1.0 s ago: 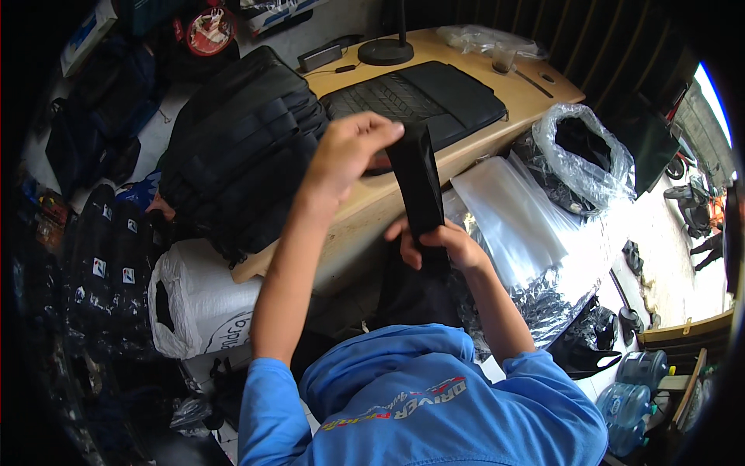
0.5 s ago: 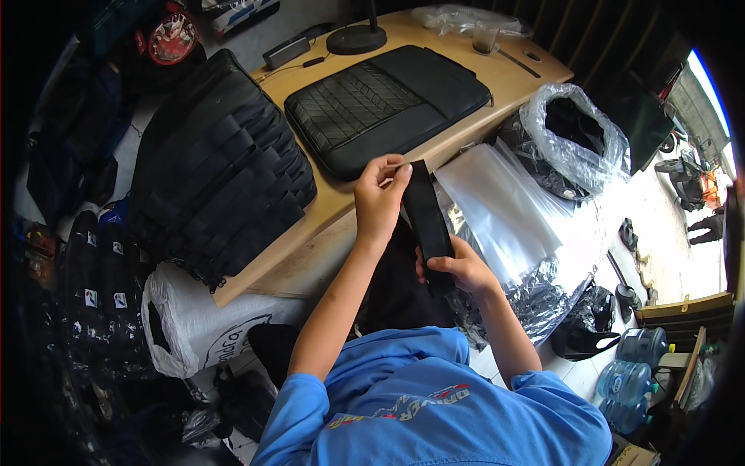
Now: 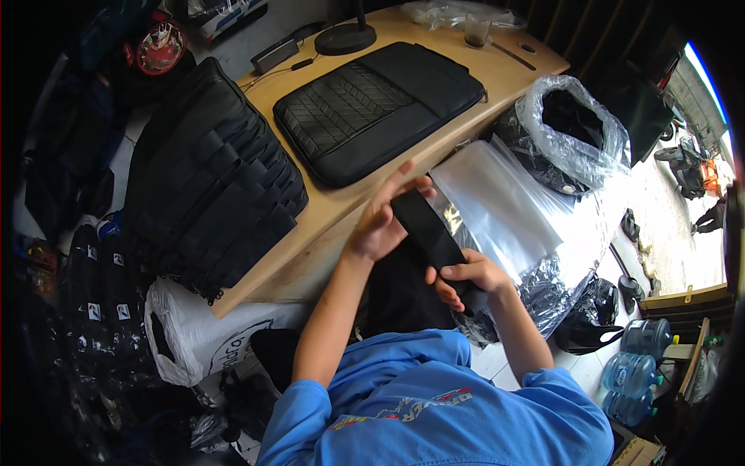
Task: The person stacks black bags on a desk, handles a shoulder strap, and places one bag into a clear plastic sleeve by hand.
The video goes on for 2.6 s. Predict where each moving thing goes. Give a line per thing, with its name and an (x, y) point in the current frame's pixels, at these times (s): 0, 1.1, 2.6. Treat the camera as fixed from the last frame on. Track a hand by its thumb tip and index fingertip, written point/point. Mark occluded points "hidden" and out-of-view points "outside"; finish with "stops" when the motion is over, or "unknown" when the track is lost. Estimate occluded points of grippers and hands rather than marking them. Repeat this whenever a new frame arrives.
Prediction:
black shoulder strap: (436, 245) (472, 236) (413, 118)
flat black bag with quilted panel: (378, 111) (378, 111) (386, 88)
left hand: (398, 188)/(415, 162) (397, 147)/(392, 136) (383, 94)/(380, 88)
right hand: (447, 265)/(429, 275) (474, 238)/(464, 239) (436, 120)/(406, 113)

